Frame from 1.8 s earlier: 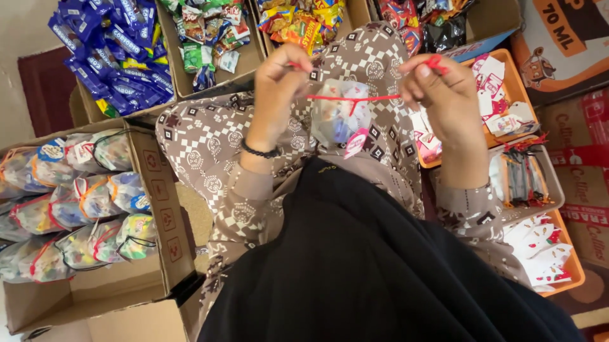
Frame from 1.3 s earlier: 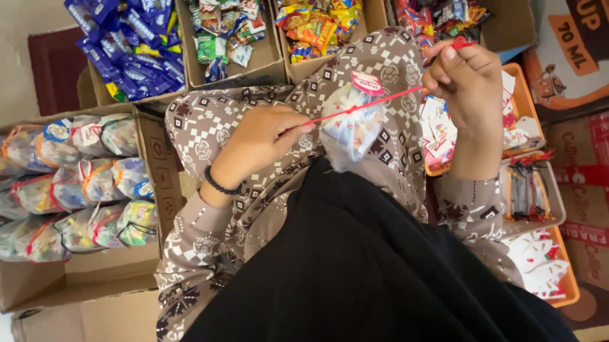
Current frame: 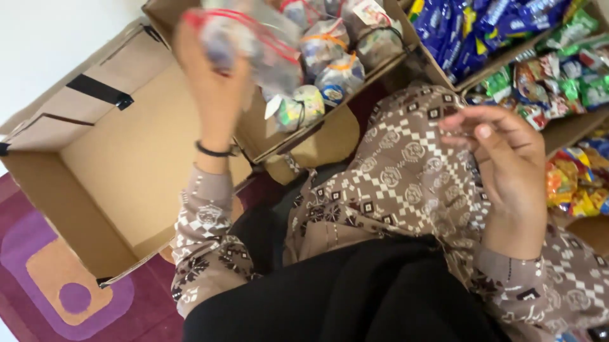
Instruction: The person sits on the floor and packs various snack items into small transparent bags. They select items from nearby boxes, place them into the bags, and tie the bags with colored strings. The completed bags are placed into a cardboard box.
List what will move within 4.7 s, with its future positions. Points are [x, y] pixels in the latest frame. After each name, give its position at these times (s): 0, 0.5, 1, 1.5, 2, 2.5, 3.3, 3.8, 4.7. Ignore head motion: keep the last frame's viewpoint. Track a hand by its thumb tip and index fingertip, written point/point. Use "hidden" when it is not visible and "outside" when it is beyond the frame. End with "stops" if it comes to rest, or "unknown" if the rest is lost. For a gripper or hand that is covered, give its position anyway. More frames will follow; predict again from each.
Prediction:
filled snack bag with red drawstring: [249, 46] [184, 26] [194, 26] [186, 26] [186, 26] [186, 26] hidden hidden hidden
left hand: [230, 40]/[194, 14] [166, 18]/outside [195, 40]/[163, 8] [259, 19]/[226, 1] [481, 154]/[499, 129] [580, 300]/outside outside [515, 332]/[534, 333] [513, 339]/[530, 338]
right hand: [478, 126]/[464, 113] [450, 122]/[441, 110] [450, 134]/[442, 124] [466, 143]/[458, 134] [547, 215]/[542, 205] [600, 334]/[604, 325] outside outside outside

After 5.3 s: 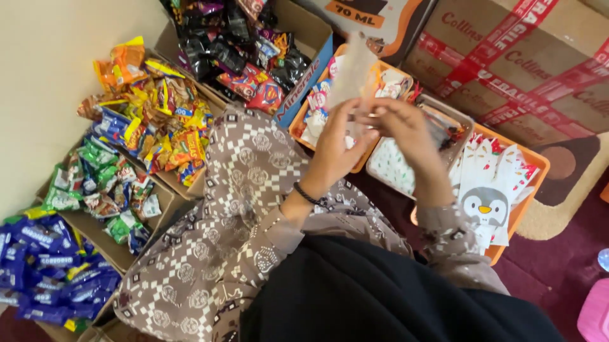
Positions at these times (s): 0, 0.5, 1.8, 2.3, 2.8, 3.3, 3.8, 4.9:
daisy-print bag with orange drawstring: [354, 81] [322, 74] [224, 18] [224, 25] [225, 28] [223, 26] [220, 25] [232, 30]
left hand: [376, 132]/[359, 98] [307, 81]/[318, 84] [240, 59]/[221, 24] [245, 60]/[227, 25] [247, 64]/[228, 26] [248, 62]/[230, 25] [249, 59]/[231, 21] [251, 59]/[245, 29]
right hand: [375, 107]/[366, 101] [361, 80]/[358, 76] [359, 108]/[364, 102] [336, 136]/[349, 123] [353, 134]/[353, 124] [351, 138]/[356, 128] stops

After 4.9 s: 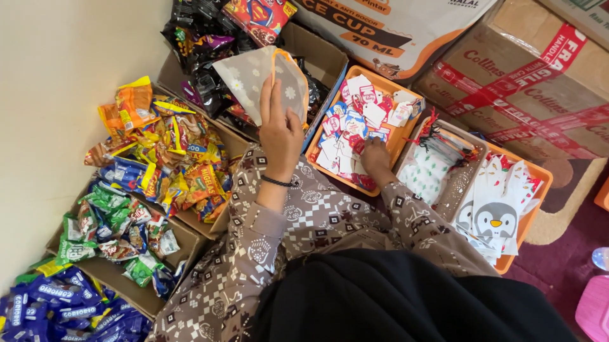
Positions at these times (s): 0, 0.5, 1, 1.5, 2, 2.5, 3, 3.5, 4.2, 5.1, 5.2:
daisy-print bag with orange drawstring: [265, 82] [267, 82] [271, 79] [270, 79] [234, 91] [235, 96] [241, 104] [250, 135] [263, 198] [260, 223] [265, 221]
purple Twistko snack packet: hidden hidden hidden hidden hidden [296, 92] [305, 97] [328, 111] [358, 240] [300, 198] [299, 187]
left hand: [284, 109]/[279, 80] [286, 109]/[280, 80] [287, 108]/[282, 78] [281, 109]/[275, 79] [244, 117]/[232, 92] [247, 126]/[233, 98] [249, 134]/[235, 105] [252, 162]/[239, 139] [285, 222]/[268, 213] [304, 236]/[313, 212] [305, 235]/[311, 209]
right hand: [364, 154]/[369, 143] [363, 154]/[369, 140] [363, 155]/[369, 145] [365, 148]/[371, 140] [303, 106]/[300, 92] [297, 104]/[301, 91] [297, 99]/[317, 87] [346, 129]/[345, 88] [374, 233]/[374, 226] [313, 204]/[315, 175] [313, 191]/[316, 166]

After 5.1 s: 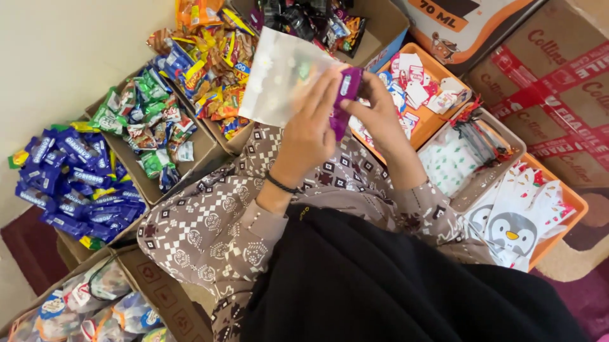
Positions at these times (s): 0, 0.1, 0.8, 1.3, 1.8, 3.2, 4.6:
daisy-print bag with orange drawstring: [287, 81] [293, 79] [252, 90] [183, 110] [164, 143] [229, 144] [81, 202]
purple Twistko snack packet: [328, 93] [330, 90] [265, 86] [184, 113] [167, 144] hidden hidden
orange and yellow snack packet: [229, 102] [229, 102] [229, 102] [229, 102] [229, 102] [264, 118] [88, 206]
left hand: [321, 122]/[340, 79] [322, 119]/[339, 74] [270, 111]/[262, 68] [179, 129]/[146, 93] [164, 160]/[130, 131] [259, 150]/[242, 108] [98, 227]/[25, 214]
right hand: [338, 103]/[349, 74] [341, 100]/[352, 71] [273, 101]/[279, 87] [271, 65]/[268, 65] [243, 111]/[240, 107] [267, 116]/[262, 106] [215, 120]/[213, 119]

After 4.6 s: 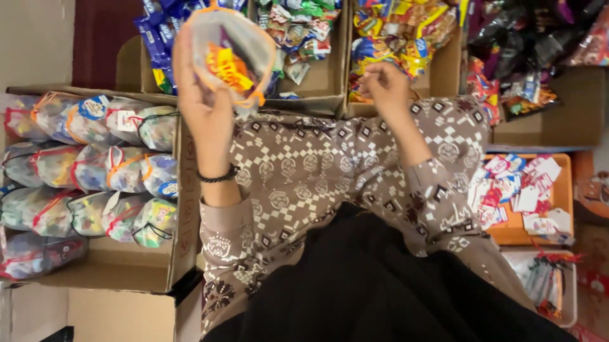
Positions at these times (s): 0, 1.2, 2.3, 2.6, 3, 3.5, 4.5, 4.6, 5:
daisy-print bag with orange drawstring: [231, 62] [163, 74] [340, 141] [339, 130] [334, 127] [331, 129] [343, 128] [342, 128] [355, 121]
orange and yellow snack packet: [228, 68] [178, 91] [332, 150] [333, 151] [326, 154] [331, 145] [331, 138] hidden hidden
blue Pilus snack packet: [366, 55] [329, 65] [346, 119] [335, 124] [328, 130] [332, 132] [345, 121] [345, 121] [355, 119]
left hand: [219, 95]/[186, 34] [168, 109]/[111, 62] [329, 157]/[322, 105] [324, 156]/[325, 105] [308, 149]/[317, 105] [329, 160]/[336, 113] [326, 150]/[336, 119] [333, 139]/[338, 119] [354, 140]/[357, 118]
right hand: [368, 74]/[366, 70] [337, 54]/[353, 39] [366, 118]/[368, 113] [348, 116]/[346, 107] [333, 151]/[329, 136] [341, 108]/[347, 103] [354, 129]/[354, 122] [353, 131]/[351, 125] [364, 121]/[363, 122]

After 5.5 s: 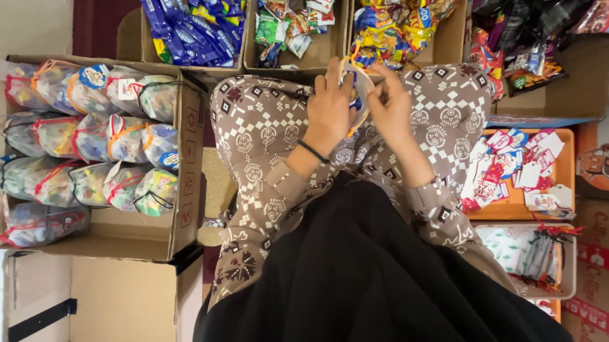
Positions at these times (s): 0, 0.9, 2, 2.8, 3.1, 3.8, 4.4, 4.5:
daisy-print bag with orange drawstring: [356, 95] [327, 55] [352, 81] [382, 132] [386, 126] [419, 125] [459, 173] [463, 175]
orange and yellow snack packet: hidden [327, 78] [347, 104] hidden hidden hidden hidden hidden
blue Pilus snack packet: [353, 97] [328, 47] [352, 72] hidden hidden [413, 106] hidden hidden
blue cookie bar packet: hidden [157, 21] [241, 67] [371, 132] [377, 119] [424, 126] [478, 159] [481, 163]
left hand: [351, 108]/[349, 73] [175, 39]/[156, 16] [225, 86]/[212, 50] [387, 162]/[388, 104] [386, 142]/[379, 117] [411, 161]/[408, 152] [442, 144]/[444, 136] [452, 145]/[457, 144]
right hand: [373, 92]/[372, 65] [352, 32]/[351, 22] [378, 63]/[376, 50] [397, 98]/[390, 91] [401, 99]/[393, 94] [446, 83]/[440, 88] [522, 153]/[507, 161] [516, 155]/[502, 163]

